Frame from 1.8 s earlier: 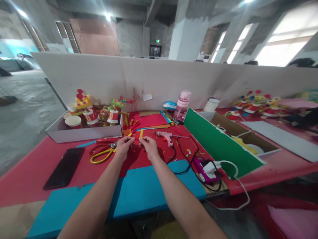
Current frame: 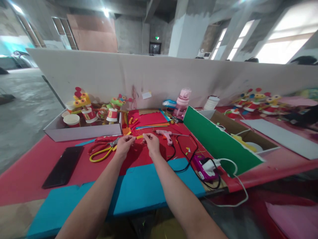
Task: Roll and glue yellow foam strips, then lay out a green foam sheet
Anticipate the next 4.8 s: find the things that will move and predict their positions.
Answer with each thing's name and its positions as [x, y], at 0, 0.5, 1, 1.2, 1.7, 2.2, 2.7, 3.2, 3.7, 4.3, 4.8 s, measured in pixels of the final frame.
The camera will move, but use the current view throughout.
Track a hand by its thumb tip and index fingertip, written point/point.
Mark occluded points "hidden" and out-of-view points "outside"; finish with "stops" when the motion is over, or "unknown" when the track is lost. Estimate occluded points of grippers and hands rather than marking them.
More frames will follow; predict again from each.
right hand: [144, 133]/[144, 136] [142, 134]/[143, 137] [139, 135]/[138, 138] [138, 137]/[137, 138] [149, 131]/[144, 135] [138, 138]/[139, 138] [138, 137]/[138, 137] [140, 136]/[138, 137] [139, 136]/[137, 136] [137, 138]/[136, 138] [138, 138]/[138, 139]

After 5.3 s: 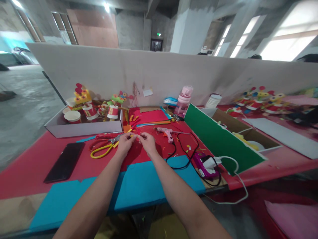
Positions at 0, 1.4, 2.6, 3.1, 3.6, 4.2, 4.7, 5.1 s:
long yellow foam strip: [129, 131] [127, 133] [117, 143] [121, 139] [116, 144] stops

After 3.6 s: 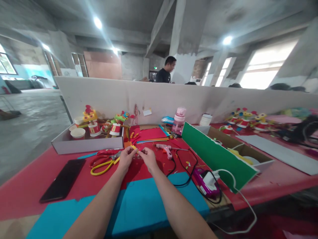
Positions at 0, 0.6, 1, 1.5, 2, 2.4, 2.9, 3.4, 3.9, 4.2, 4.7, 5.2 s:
right hand: [137, 150]/[140, 153] [139, 150]/[141, 152] [139, 150]/[140, 151] [140, 150]/[140, 151] [149, 143]/[146, 148] [141, 149]/[141, 150] [140, 151]/[140, 151] stops

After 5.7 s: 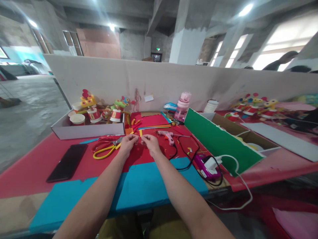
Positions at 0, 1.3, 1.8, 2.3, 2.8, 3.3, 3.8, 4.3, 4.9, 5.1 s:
short yellow foam strip: [141, 133] [136, 135] [135, 135] [134, 135] [133, 134] [133, 135] [132, 134] [134, 136] [138, 134] [141, 135]
left hand: [140, 135]/[138, 138] [138, 136]/[137, 136] [138, 136]/[137, 136] [137, 135]/[135, 136] [137, 135]/[135, 136] [137, 135]/[133, 138] [136, 133]/[135, 136] [128, 130]/[129, 132] [139, 137]/[137, 137] [139, 135]/[137, 134]
right hand: [141, 136]/[141, 138] [136, 139]/[137, 140] [136, 139]/[137, 141] [136, 138]/[137, 141] [135, 139]/[137, 141] [135, 140]/[137, 142] [135, 140]/[136, 141] [136, 140]/[137, 141] [139, 136]/[140, 138] [137, 137]/[140, 139]

